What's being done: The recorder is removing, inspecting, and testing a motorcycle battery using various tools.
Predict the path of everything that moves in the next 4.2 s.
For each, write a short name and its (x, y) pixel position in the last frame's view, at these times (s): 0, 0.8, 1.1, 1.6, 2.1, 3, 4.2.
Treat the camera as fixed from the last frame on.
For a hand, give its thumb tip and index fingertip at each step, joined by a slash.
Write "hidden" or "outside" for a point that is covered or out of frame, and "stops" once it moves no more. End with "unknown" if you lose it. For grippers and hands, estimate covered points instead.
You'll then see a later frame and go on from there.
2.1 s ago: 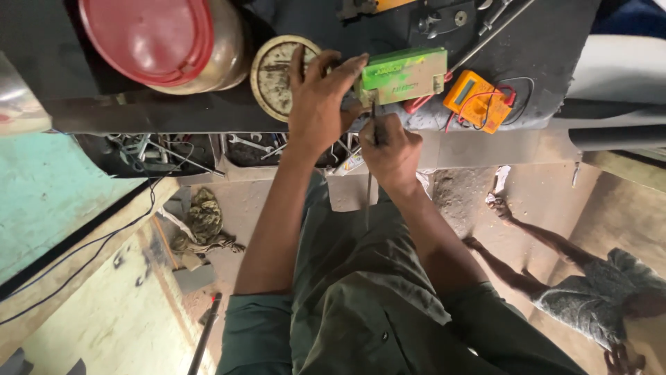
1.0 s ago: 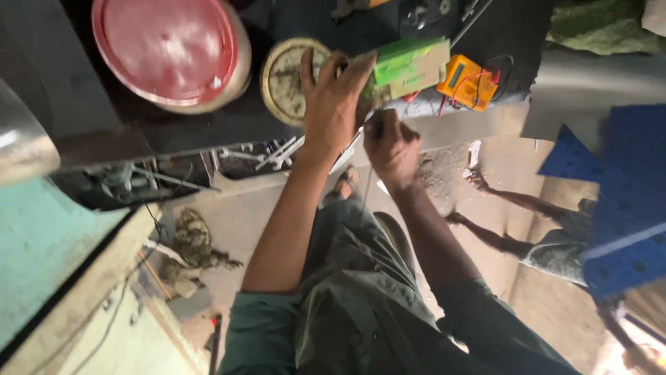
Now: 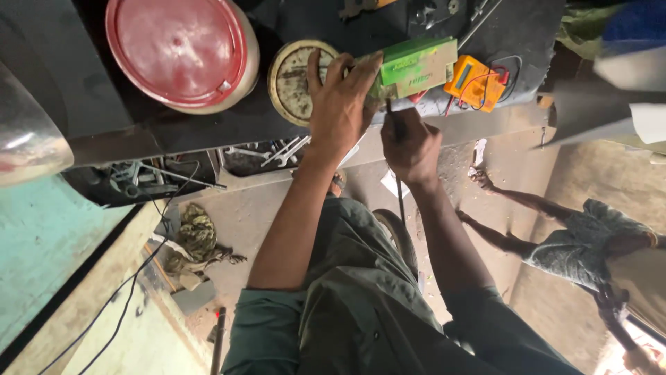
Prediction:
long flat metal file: (396, 161) (404, 165) (406, 171) (386, 141) (378, 141) (375, 129) (374, 129)
right hand: (390, 115)/(396, 121) (395, 116)/(401, 120) (398, 117)/(402, 120) (386, 123)/(392, 127) (383, 121)/(386, 127) (380, 121)/(385, 119) (381, 127)/(386, 122)

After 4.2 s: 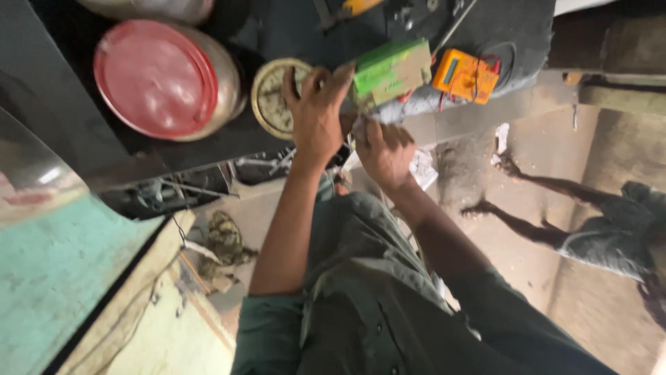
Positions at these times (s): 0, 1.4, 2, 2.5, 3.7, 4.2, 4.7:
long flat metal file: (363, 133) (429, 132) (422, 28) stops
orange digital multimeter: (465, 76) (465, 76) (462, 78) (470, 109) (422, 198) (434, 182) (462, 212)
red test probe with lead: hidden hidden hidden hidden (454, 177) (382, 152) hidden
left hand: (354, 113)/(352, 68) (368, 100)/(351, 68) (374, 117)/(335, 99) (449, 187)/(441, 174) (417, 200)/(437, 181) (408, 201)/(408, 200) (440, 222)/(436, 199)
right hand: (364, 133)/(368, 128) (432, 110)/(428, 116) (473, 87)/(483, 49) (465, 138)/(485, 84) (468, 195)/(472, 178) (472, 206)/(462, 165) (492, 226)/(480, 170)

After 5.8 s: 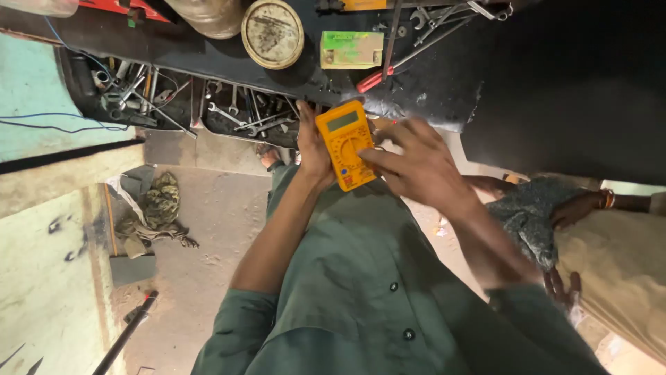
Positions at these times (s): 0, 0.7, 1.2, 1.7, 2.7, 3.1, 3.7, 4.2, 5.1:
orange digital multimeter: (349, 144) (342, 141) (342, 138) (343, 147) (368, 154) (339, 170) (368, 123) (415, 73) (415, 73)
red test probe with lead: hidden hidden hidden hidden hidden (481, 124) outside (487, 67) (369, 121)
black test probe with lead: hidden hidden hidden hidden hidden hidden hidden (469, 90) (351, 109)
left hand: (295, 105)/(351, 95) (287, 115)/(341, 97) (293, 105)/(344, 94) (297, 108)/(350, 105) (338, 111)/(378, 110) (319, 128)/(361, 134) (357, 90)/(376, 101) (405, 85)/(398, 77) (362, 113)/(352, 98)
right hand: (373, 170)/(364, 146) (352, 156)/(354, 142) (348, 145)/(360, 144) (352, 157)/(347, 145) (402, 145)/(389, 147) (505, 101)/(502, 105) outside (490, 75)/(485, 70) (376, 110)/(369, 103)

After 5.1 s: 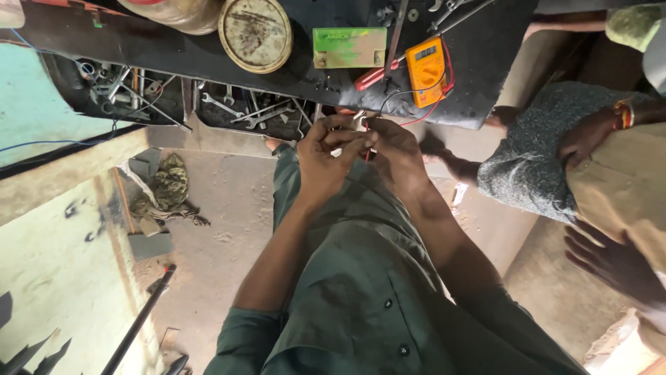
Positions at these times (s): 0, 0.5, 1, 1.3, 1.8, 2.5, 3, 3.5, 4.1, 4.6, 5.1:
red test probe with lead: (367, 146) (399, 89) (387, 69) (388, 67) (387, 66) (383, 67) (382, 66) (382, 67) (398, 80) (477, 59) (455, 89)
black test probe with lead: (346, 135) (313, 126) (309, 89) (311, 85) (313, 82) (312, 68) (310, 66) (306, 70) (315, 81) (430, 54) hidden
left hand: (359, 141)/(348, 122) (313, 101)/(316, 96) (315, 69)/(308, 63) (317, 65)/(309, 58) (316, 67)/(308, 60) (320, 65)/(307, 59) (318, 64)/(307, 61) (316, 67)/(304, 62) (323, 78)/(315, 79) (457, 60)/(448, 40) (430, 103)/(436, 53)
right hand: (375, 135)/(368, 124) (400, 79)/(400, 78) (387, 62)/(386, 63) (385, 60)/(387, 63) (383, 60)/(383, 65) (382, 64)/(380, 70) (379, 62)/(379, 72) (379, 63)/(380, 71) (396, 78)/(393, 79) (476, 47)/(473, 50) (450, 87)/(453, 83)

